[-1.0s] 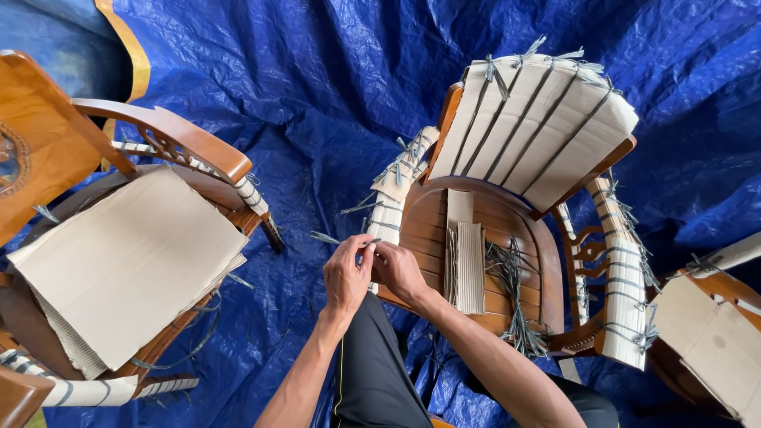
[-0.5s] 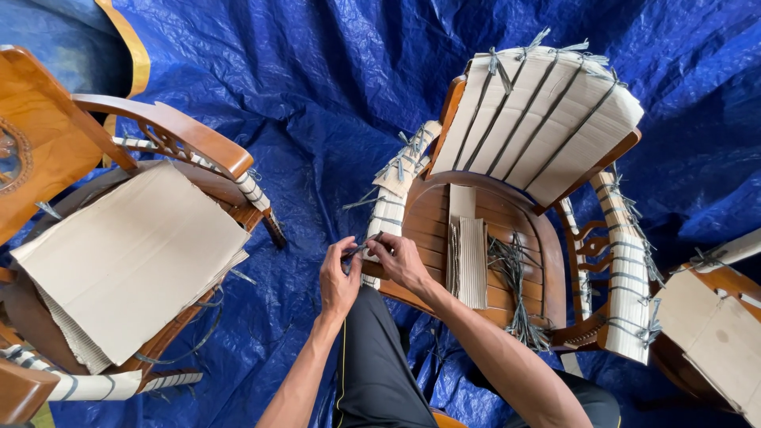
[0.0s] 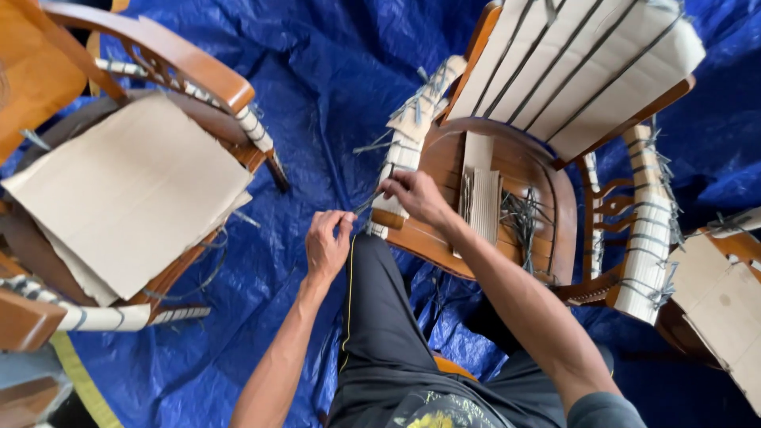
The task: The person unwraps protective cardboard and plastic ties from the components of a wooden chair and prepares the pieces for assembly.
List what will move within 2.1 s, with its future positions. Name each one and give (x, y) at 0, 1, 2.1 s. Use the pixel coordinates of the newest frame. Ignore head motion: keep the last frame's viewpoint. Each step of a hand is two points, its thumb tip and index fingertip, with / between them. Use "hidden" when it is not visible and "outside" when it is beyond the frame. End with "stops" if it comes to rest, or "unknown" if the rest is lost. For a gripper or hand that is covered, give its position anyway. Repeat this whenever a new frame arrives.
left hand: (350, 217)/(353, 219) (377, 199)/(369, 195) (357, 193)/(359, 192)
right hand: (384, 184)/(381, 189) (383, 202)/(382, 194) (389, 206)/(390, 199)

